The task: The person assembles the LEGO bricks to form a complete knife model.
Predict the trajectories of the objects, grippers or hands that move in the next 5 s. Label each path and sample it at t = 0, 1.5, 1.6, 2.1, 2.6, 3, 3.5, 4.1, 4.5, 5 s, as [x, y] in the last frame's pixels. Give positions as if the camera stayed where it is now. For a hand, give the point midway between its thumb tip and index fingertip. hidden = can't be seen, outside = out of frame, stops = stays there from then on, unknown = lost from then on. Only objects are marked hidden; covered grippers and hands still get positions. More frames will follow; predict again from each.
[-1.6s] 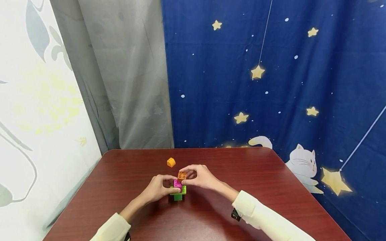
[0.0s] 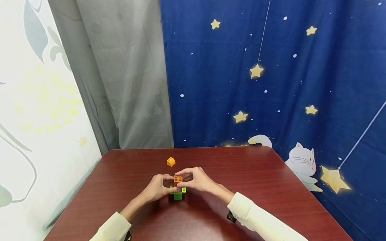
right hand: [173, 181] [174, 180] [174, 180] [174, 182] [179, 176] [181, 173] [179, 170] [176, 166] [173, 163] [168, 159]

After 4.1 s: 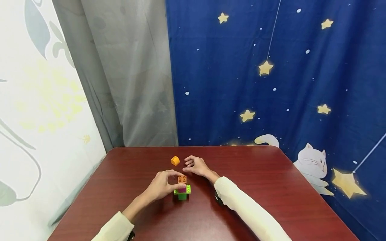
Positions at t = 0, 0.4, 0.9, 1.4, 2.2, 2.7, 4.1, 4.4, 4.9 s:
yellow-orange curved LEGO brick: [176, 161] [176, 161] [176, 161] [176, 159] [184, 163] [188, 166] [198, 180] stops
right hand: [180, 165] [177, 162] [172, 158] [171, 160] [178, 164] [183, 166] [192, 180] stops

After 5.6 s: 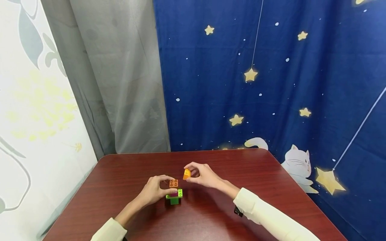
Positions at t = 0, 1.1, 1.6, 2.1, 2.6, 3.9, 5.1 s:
yellow-orange curved LEGO brick: [187, 175] [174, 176] [173, 177] stops
right hand: [182, 176] [168, 177] [167, 179] stops

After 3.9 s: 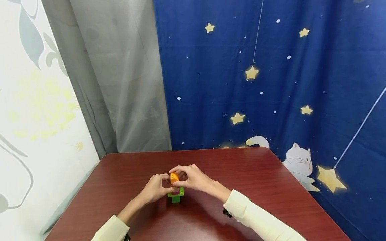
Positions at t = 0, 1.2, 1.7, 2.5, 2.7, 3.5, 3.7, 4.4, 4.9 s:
pink and green LEGO assembly: [176, 195] [175, 195] [175, 195] [175, 196] [176, 196] [176, 196] [177, 197] [186, 196] [189, 190]
orange square LEGO brick: [174, 185] [175, 184] [174, 185] [174, 186] [174, 186] [175, 186] [177, 183] [186, 181] [189, 176]
yellow-orange curved LEGO brick: [174, 178] [175, 178] [174, 178] [174, 179] [174, 179] [176, 179] [178, 176] [185, 174] [188, 169]
left hand: [174, 187] [174, 187] [174, 187] [174, 188] [173, 188] [171, 190] [173, 188] [180, 186] [182, 182]
right hand: [168, 180] [168, 180] [167, 180] [168, 180] [168, 181] [171, 181] [174, 179] [182, 177] [186, 174]

